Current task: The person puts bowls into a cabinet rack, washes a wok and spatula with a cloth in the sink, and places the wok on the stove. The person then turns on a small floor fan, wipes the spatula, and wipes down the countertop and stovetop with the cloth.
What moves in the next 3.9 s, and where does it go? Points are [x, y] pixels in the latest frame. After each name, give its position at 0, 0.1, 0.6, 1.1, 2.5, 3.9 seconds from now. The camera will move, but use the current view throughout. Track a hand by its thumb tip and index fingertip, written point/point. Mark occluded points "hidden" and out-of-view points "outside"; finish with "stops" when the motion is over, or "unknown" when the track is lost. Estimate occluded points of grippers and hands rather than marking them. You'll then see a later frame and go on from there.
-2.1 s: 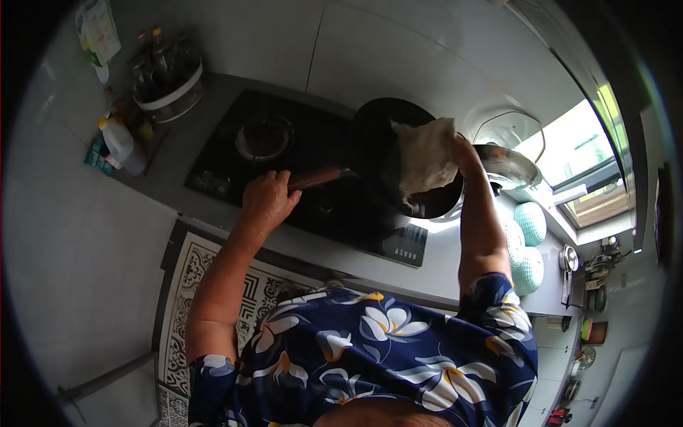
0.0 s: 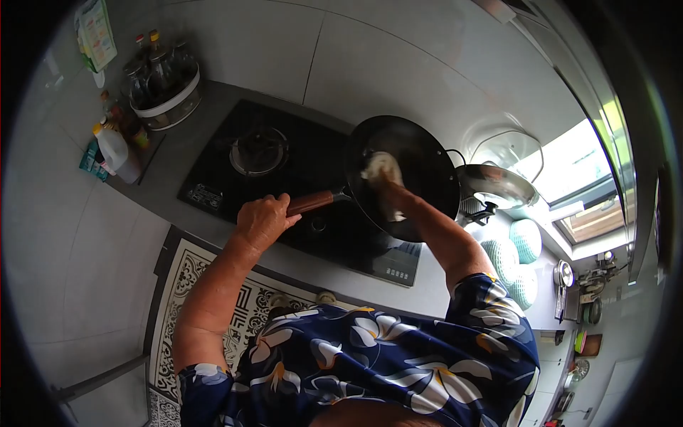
off-white cloth: [382, 173] [359, 177] [420, 213] [420, 302] [487, 391] [508, 418]
black wok with wooden handle: [403, 177] [404, 181] [424, 192] [437, 200] hidden hidden
left hand: [297, 219]/[280, 208] [297, 219]/[281, 208] [302, 223]/[284, 211] [294, 224]/[287, 201] [519, 342]/[519, 340] [552, 373]/[550, 373]
right hand: [381, 183]/[381, 172] [369, 198]/[363, 181] [419, 222]/[414, 211] [444, 293]/[432, 278] [490, 402]/[491, 393] [504, 426]/[507, 422]

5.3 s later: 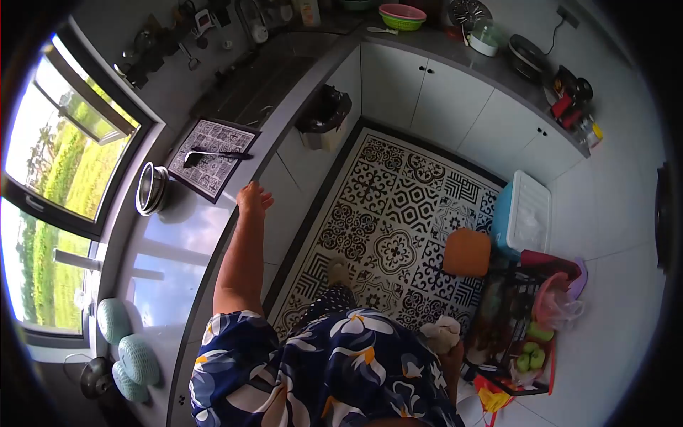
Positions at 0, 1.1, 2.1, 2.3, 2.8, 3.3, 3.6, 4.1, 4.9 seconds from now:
off-white cloth: [441, 334] [397, 183] [168, 219] [170, 233] [160, 199] [184, 312] [199, 376] outside outside
metal spatula with black handle: [215, 155] [206, 168] [191, 265] [195, 276] [191, 305] [231, 344] outside outside outside
left hand: [256, 183]/[256, 184] [229, 181]/[230, 192] [224, 298]/[235, 299] [223, 303]/[229, 296] [222, 313]/[223, 309] [262, 342]/[261, 339] [299, 425]/[298, 421] outside outside
right hand: [444, 338]/[445, 325] [409, 170]/[395, 172] [161, 217]/[147, 198] [158, 231]/[154, 216] [149, 186]/[151, 190] [173, 316]/[172, 316] [176, 379]/[184, 380] outside outside

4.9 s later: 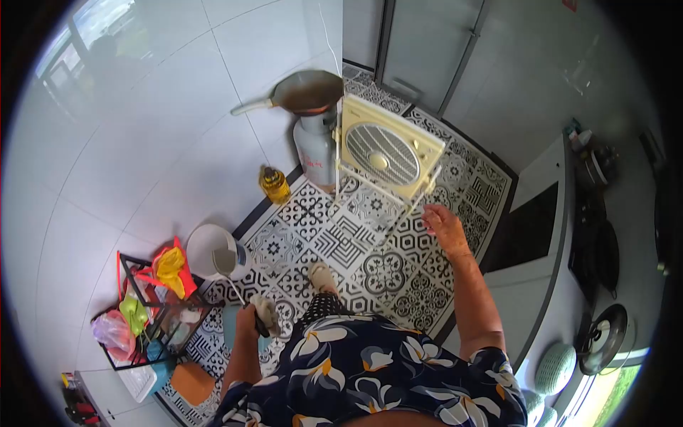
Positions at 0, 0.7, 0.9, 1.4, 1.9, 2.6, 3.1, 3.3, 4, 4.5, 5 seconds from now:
off-white cloth: [266, 314] [267, 248] [281, 237] [297, 220] [266, 229] [273, 253] [291, 238] [300, 232] [334, 164] [385, 142] [446, 165]
metal spatula with black handle: [238, 292] [237, 230] [249, 223] [265, 206] [243, 212] [245, 238] [264, 219] [274, 211] [296, 135] [363, 91] [381, 187]
left hand: [253, 303]/[259, 298] [256, 244]/[260, 240] [273, 234]/[276, 231] [288, 217]/[292, 213] [258, 225]/[264, 223] [265, 250]/[271, 246] [281, 235]/[285, 229] [291, 229]/[295, 225] [320, 160]/[321, 156] [367, 129]/[365, 127] [347, 194]/[351, 183]
right hand: [429, 209]/[425, 206] [398, 121]/[404, 124] [398, 119]/[404, 122] [398, 119]/[400, 111] [397, 135]/[399, 116] [414, 141]/[410, 128] [415, 146]/[410, 131] [413, 146]/[409, 133] [394, 133]/[386, 114] [396, 128]/[387, 126] [438, 168]/[450, 154]

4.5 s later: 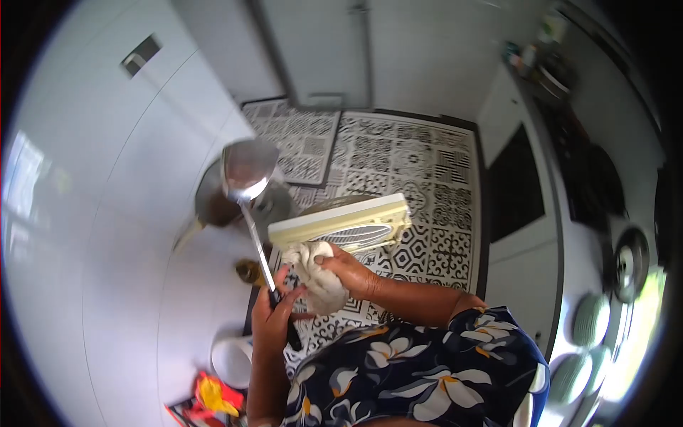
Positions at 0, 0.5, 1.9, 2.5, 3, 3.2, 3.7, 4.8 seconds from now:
off-white cloth: [318, 276] [396, 276] [568, 219] [614, 210] [612, 212] [605, 204] [596, 200] [568, 223]
metal spatula with black handle: [259, 246] [340, 306] [530, 201] [587, 204] [600, 215] [605, 202] [594, 177] [558, 177]
left hand: [289, 297]/[286, 291] [312, 331]/[310, 322] [521, 235]/[518, 232] [574, 235]/[571, 232] [588, 243]/[587, 241] [591, 234]/[589, 231] [580, 228]/[578, 221] [549, 157]/[553, 167]
right hand: [321, 257]/[312, 247] [388, 284]/[397, 260] [577, 220]/[566, 212] [623, 216]/[610, 198] [616, 204]/[609, 203] [601, 205]/[600, 200] [593, 209]/[594, 200] [566, 237]/[572, 222]

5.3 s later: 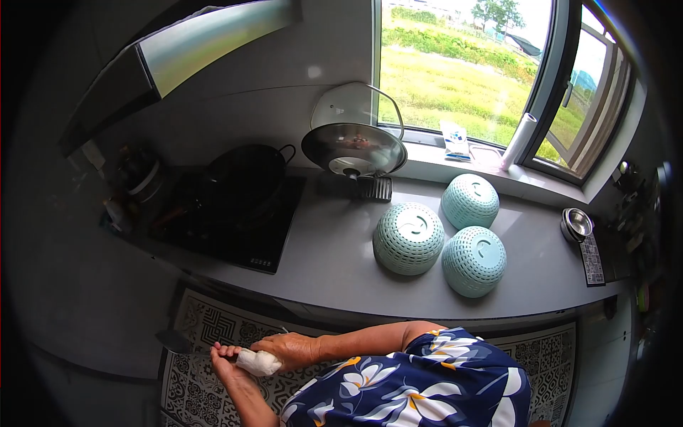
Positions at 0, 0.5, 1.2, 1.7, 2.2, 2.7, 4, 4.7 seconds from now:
off-white cloth: [257, 362] [239, 272] [300, 218] [282, 280] [280, 266] [304, 256] [414, 305] [375, 281]
metal spatula with black handle: [215, 353] [250, 323] [256, 333] [281, 336] [286, 299] [236, 266] [235, 202] [243, 201]
left hand: [210, 346]/[215, 344] [252, 338]/[263, 341] [266, 357]/[271, 363] [274, 365]/[269, 356] [278, 323]/[295, 321] [239, 284]/[253, 279] [227, 194]/[229, 201] [220, 233]/[217, 229]
right hand: [275, 367]/[255, 345] [250, 292]/[243, 249] [289, 215]/[291, 211] [287, 282]/[286, 273] [299, 221]/[274, 228] [301, 241]/[296, 254] [415, 327]/[419, 308] [371, 298]/[373, 283]

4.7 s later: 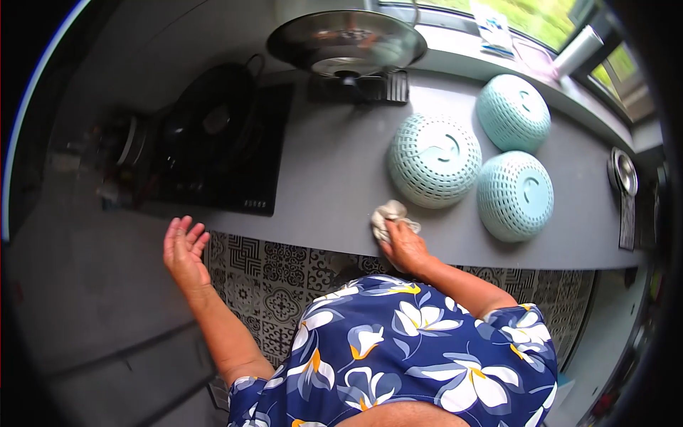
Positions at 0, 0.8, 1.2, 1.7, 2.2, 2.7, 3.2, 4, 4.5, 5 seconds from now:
off-white cloth: [391, 221] [286, 238] [269, 174] [232, 191] [214, 168] [208, 145] [179, 181] [150, 150] [227, 108] [195, 104]
left hand: [179, 228]/[178, 217] [235, 306]/[238, 299] [245, 320]/[246, 312] [209, 324]/[212, 319] [180, 304]/[185, 299] [165, 287]/[169, 284] [154, 292]/[160, 291] [140, 203]/[134, 205] stops
right hand: [386, 244]/[388, 223] [299, 240]/[287, 226] [261, 186]/[264, 164] [231, 198]/[228, 185] [207, 168]/[212, 164] [207, 155]/[209, 147] [176, 186]/[178, 178] [141, 141]/[148, 141] [222, 109]/[229, 104] [189, 103]/[191, 97]

